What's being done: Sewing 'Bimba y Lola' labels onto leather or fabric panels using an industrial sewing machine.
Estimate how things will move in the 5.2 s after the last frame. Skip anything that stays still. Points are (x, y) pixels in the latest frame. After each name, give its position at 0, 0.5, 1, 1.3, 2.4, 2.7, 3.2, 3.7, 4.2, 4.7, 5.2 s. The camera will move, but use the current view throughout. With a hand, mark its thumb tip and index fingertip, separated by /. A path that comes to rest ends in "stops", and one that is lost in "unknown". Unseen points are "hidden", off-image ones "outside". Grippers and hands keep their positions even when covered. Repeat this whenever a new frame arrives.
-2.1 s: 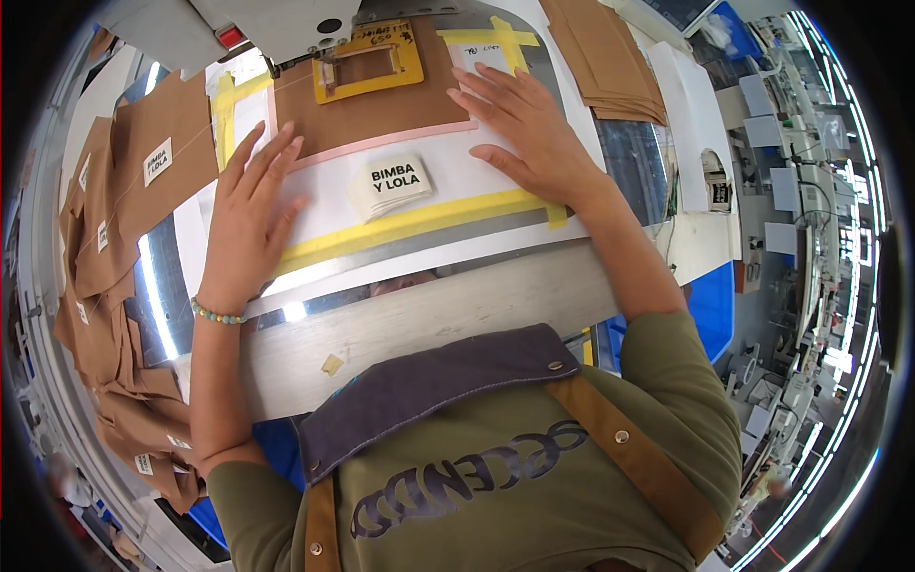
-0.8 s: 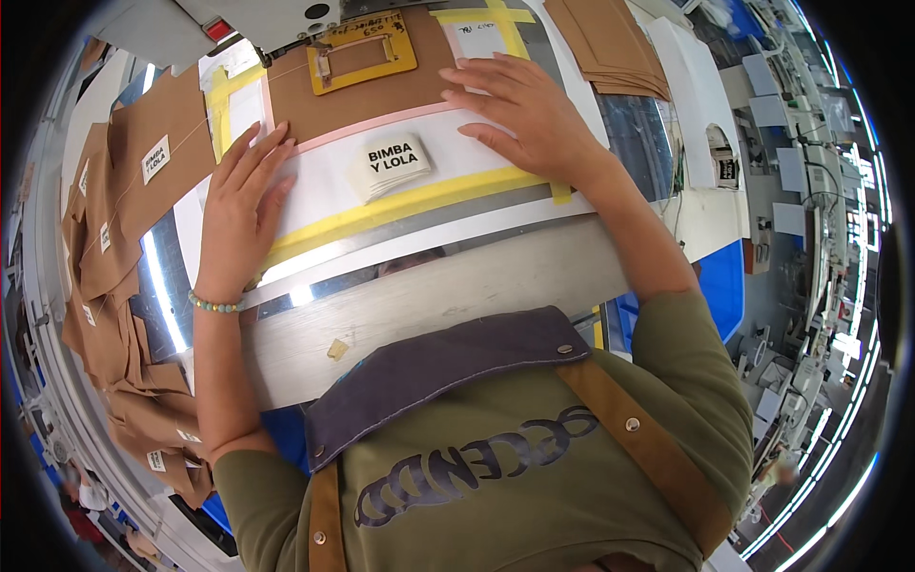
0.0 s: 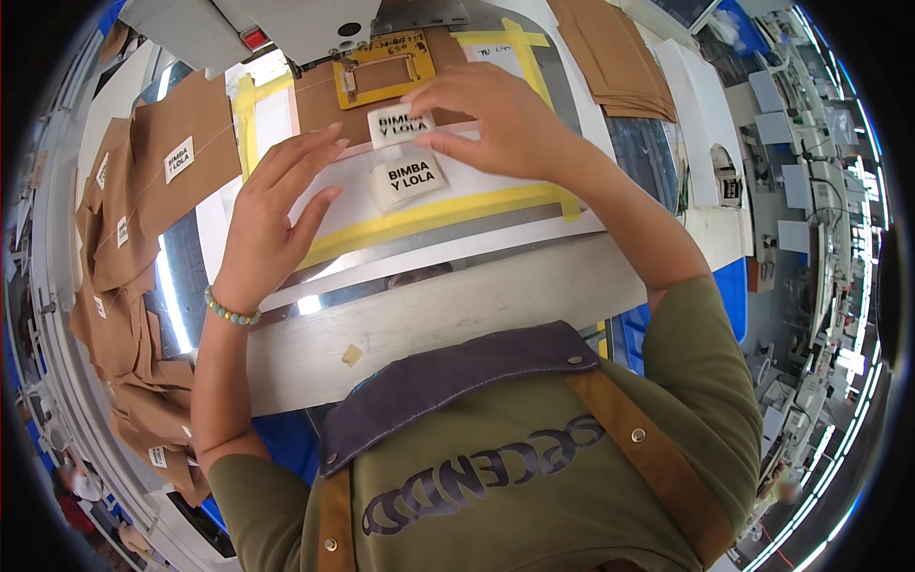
brown fabric panel: (379, 97) (379, 97) (379, 97) (379, 97) (378, 96) (371, 84) (396, 76) (368, 96) (362, 105) (359, 104) (351, 88)
white Bimba y Lola label: (402, 124) (379, 78) (380, 73) (376, 74) (372, 74) (368, 60) (377, 57) (347, 79) (340, 85) (340, 85) (331, 78)
left hand: (328, 192)/(343, 143) (361, 145)/(369, 89) (368, 139)/(370, 85) (354, 134)/(361, 88) (314, 150)/(323, 114) (302, 143)/(312, 100) (320, 129)/(328, 83) (326, 124)/(336, 87) (324, 127)/(342, 92) (324, 124)/(342, 92) (315, 108)/(326, 74)
right hand: (423, 147)/(416, 117) (399, 88)/(388, 66) (416, 117)/(404, 77) (391, 106)/(384, 83) (383, 102)/(365, 81) (377, 94)/(359, 70) (502, 34)/(500, 14) (511, 34)/(506, 23) (512, 36)/(505, 26) (514, 34)/(510, 21) (502, 35)/(504, 25)

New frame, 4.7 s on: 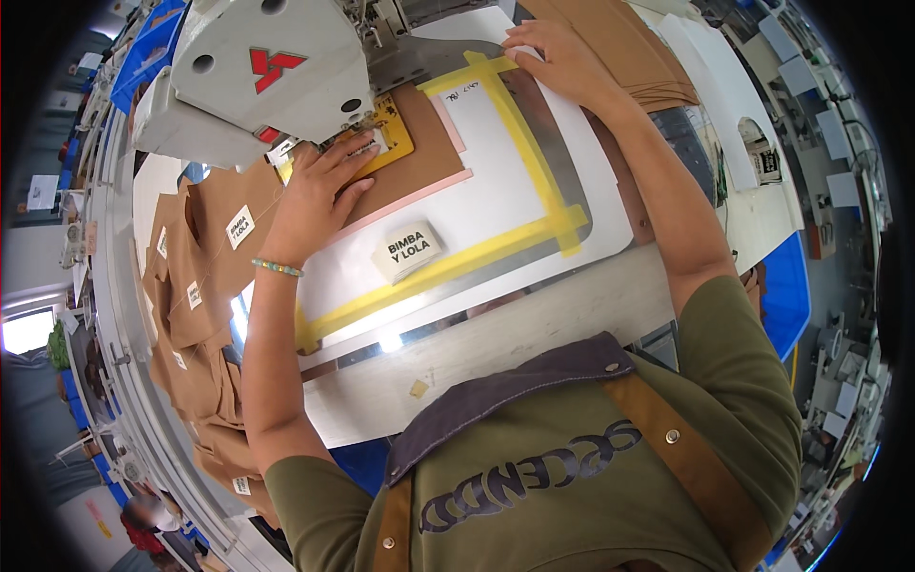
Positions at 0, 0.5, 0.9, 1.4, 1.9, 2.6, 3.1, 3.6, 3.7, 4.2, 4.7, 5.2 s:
brown fabric panel: (389, 160) (379, 144) (370, 144) (407, 144) (304, 173) (267, 198) stops
white Bimba y Lola label: (369, 143) (359, 136) (352, 131) (352, 131) (308, 162) (263, 199) stops
brown fabric panel: hidden hidden hidden (601, 32) (600, 40) (444, 110) (411, 143) (403, 147) (406, 149) (407, 150) stops
brown fabric panel with label: (240, 226) (240, 226) (240, 226) (240, 226) (221, 232) (213, 246) stops
left hand: (363, 182)/(372, 150) (351, 167)/(353, 135) (314, 209)/(303, 164) (329, 192)/(337, 171) (259, 236)/(263, 222) (301, 246)/(303, 206) (371, 242)/(376, 191) (362, 252)/(358, 208) (362, 255)/(358, 210) (368, 249)/(354, 198) (362, 253)/(354, 208) (357, 251)/(353, 210)
right hand: (518, 54)/(510, 41) (505, 59)/(505, 47) (522, 39)/(516, 26) (621, 77)/(624, 68) (633, 65)/(630, 60) (401, 189)/(382, 190) (517, 159)/(501, 133) (520, 189)/(495, 143) (520, 181)/(497, 133) (521, 185)/(498, 136) (518, 197)/(490, 152) (517, 188)/(490, 152)

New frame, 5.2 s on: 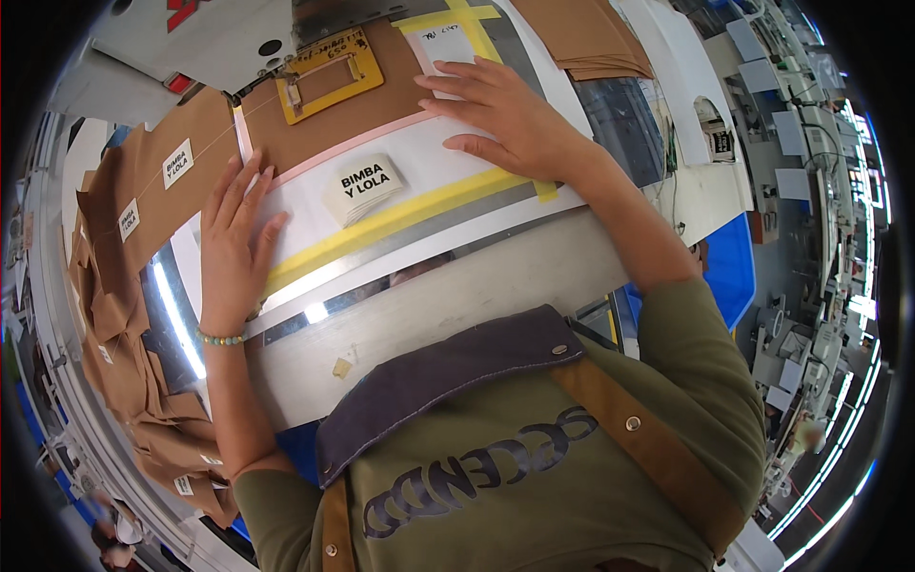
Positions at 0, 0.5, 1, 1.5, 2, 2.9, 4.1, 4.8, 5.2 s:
brown fabric panel: (332, 106) (325, 112) (325, 112) (325, 112) (325, 112) (317, 112) (336, 86) (315, 112) (317, 111)
white Bimba y Lola label: (365, 180) (360, 182) (340, 99) (323, 81) (319, 83) (323, 84) (321, 64) (293, 95) (296, 94)
left hand: (272, 216)/(269, 169) (347, 230)/(331, 151) (317, 191)/(290, 128) (326, 149)/(315, 97) (316, 154)/(311, 103) (273, 173)/(265, 133) (285, 140)/(281, 95) (288, 140)/(295, 105) (290, 140)/(298, 103)
right hand: (449, 144)/(422, 106) (389, 200)/(384, 172) (362, 119)/(357, 91) (348, 88)/(340, 72) (346, 109)/(331, 92) (338, 117)/(325, 96) outside stops

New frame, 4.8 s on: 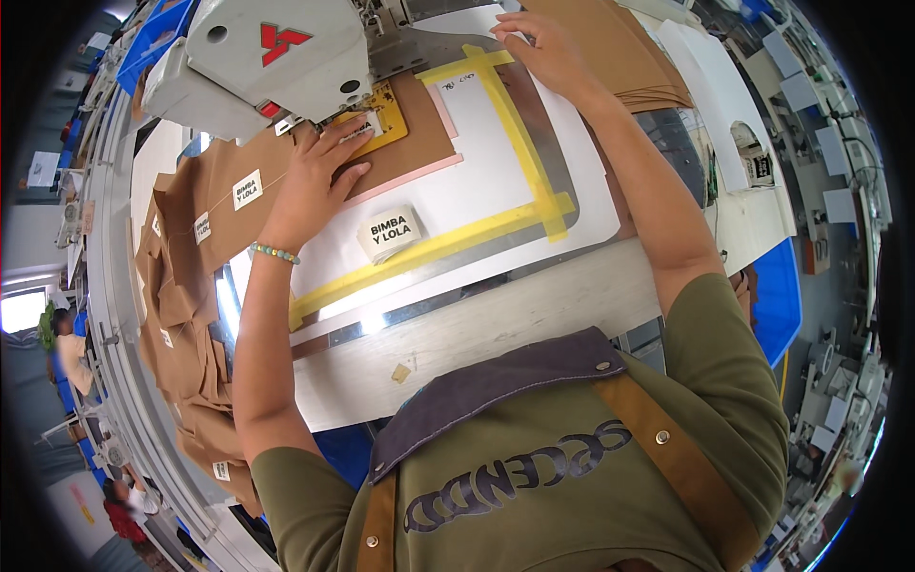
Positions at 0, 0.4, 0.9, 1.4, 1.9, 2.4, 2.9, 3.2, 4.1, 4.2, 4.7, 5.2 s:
brown fabric panel: (249, 189) (249, 189) (249, 189) (249, 189) (249, 189) (249, 189) (246, 196) (198, 212) (201, 219) stops
white Bimba y Lola label: (247, 189) (247, 189) (247, 189) (247, 189) (247, 189) (247, 189) (252, 197) (199, 216) stops
brown fabric panel: (386, 143) (388, 143) (391, 143) (380, 130) (378, 130) (377, 129) (360, 149) (259, 179) (266, 186) stops
white Bimba y Lola label: (365, 126) (367, 125) (370, 125) (362, 107) (360, 115) (360, 115) (355, 145) (253, 186) stops
brown fabric panel: (618, 50) (618, 50) (618, 50) (618, 50) (618, 50) (618, 50) (618, 50) (611, 46) (596, 37) (598, 36) (545, 48) (516, 76)
brown fabric panel: hidden hidden hidden hidden hidden hidden hidden hidden hidden hidden (602, 61) (578, 96)
left hand: (361, 166)/(367, 135) (363, 166)/(370, 133) (364, 167)/(373, 134) (359, 149)/(364, 119) (318, 184)/(311, 139) (309, 171)/(313, 153) (304, 196)/(310, 185) (218, 241)/(221, 230) (318, 228)/(333, 194) (317, 232)/(331, 197) (346, 230)/(364, 197) (374, 224)/(391, 188)
right hand: (503, 37)/(498, 29) (504, 38)/(501, 30) (502, 40)/(498, 32) (502, 42)/(497, 33) (499, 44)/(498, 34) (656, 49)/(635, 39) (606, 106)/(595, 96) (561, 99)/(554, 81) (605, 80)/(611, 78) (616, 69)/(618, 74) (524, 92)/(517, 85) (458, 156)/(447, 152)

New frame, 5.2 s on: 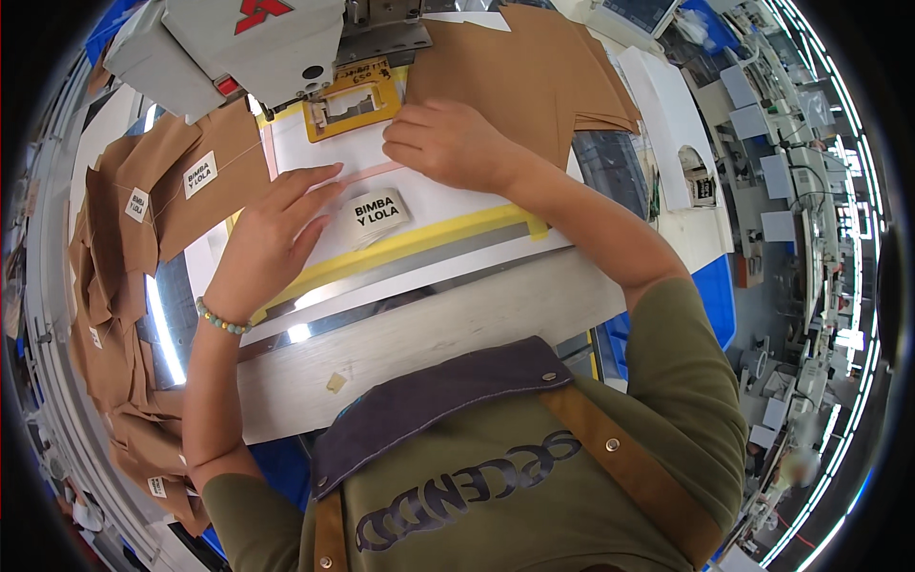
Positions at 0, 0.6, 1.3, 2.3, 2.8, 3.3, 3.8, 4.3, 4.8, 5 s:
brown fabric panel: (479, 83) (486, 90) (481, 82) (492, 74) (487, 72) (379, 104) (349, 124) (348, 125) (351, 125) (355, 128)
brown fabric panel: (540, 107) (552, 131) (556, 97) (581, 70) (567, 66) stops
left hand: (316, 221)/(339, 185) (388, 173)/(420, 147) (400, 166)/(421, 145) (428, 153)/(435, 148) (430, 149)/(435, 145) (326, 190)/(332, 182) (298, 223)/(293, 178) (303, 223)/(292, 168) (299, 228)/(292, 172) (296, 230)/(291, 177)
right hand: (407, 158)/(397, 153) (565, 84)/(576, 61) (559, 41)/(567, 42) (543, 138)/(528, 124) (542, 132)/(528, 119) (470, 132)/(457, 123) (451, 185)/(438, 131) (455, 182)/(434, 129) (460, 184)/(436, 135) (462, 176)/(441, 125)

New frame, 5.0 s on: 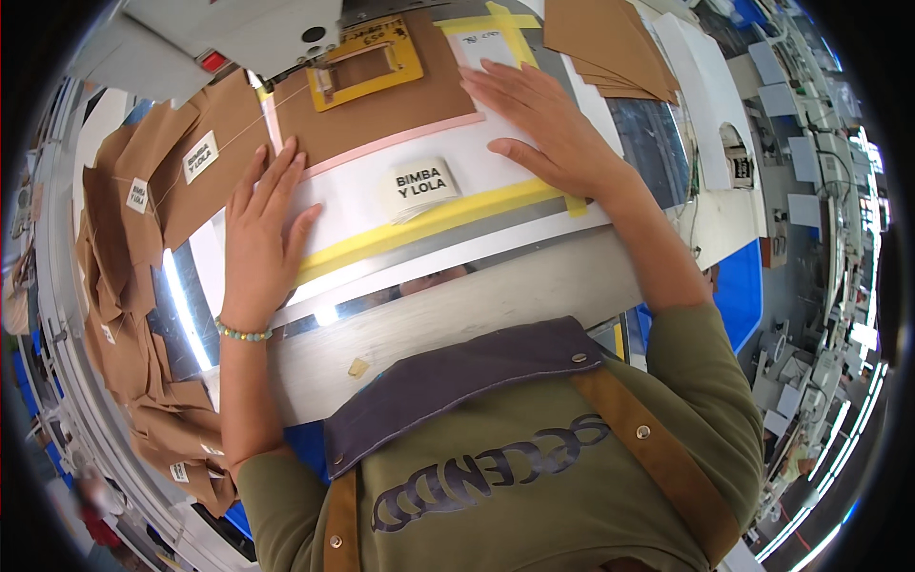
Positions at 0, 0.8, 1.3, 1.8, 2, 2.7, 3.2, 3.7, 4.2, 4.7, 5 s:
brown fabric panel: (366, 94) (355, 108) (355, 108) (355, 108) (355, 108) (355, 108) (349, 108) (347, 90) (383, 75) (358, 103) (346, 111)
white Bimba y Lola label: (420, 183) (418, 179) (380, 83) (366, 72) (363, 73) (357, 75) (355, 79) (347, 61) (356, 56) (330, 78) (323, 85)
left hand: (308, 208)/(298, 152) (300, 205)/(295, 155) (313, 186)/(320, 132) (353, 146)/(351, 91) (356, 139)/(356, 83) (321, 150)/(323, 98) (290, 155)/(293, 116) (296, 146)/(296, 112) (300, 132)/(304, 93) (320, 125)/(323, 88) (322, 124)/(327, 91)
right hand: (491, 144)/(466, 88) (442, 205)/(423, 165) (397, 99)/(393, 73) (407, 92)/(395, 68) (406, 105)/(394, 73) (370, 111)/(355, 90) (368, 119)/(356, 97) (355, 98)/(345, 76) (471, 8)/outside (499, 1)/outside (490, 5)/outside

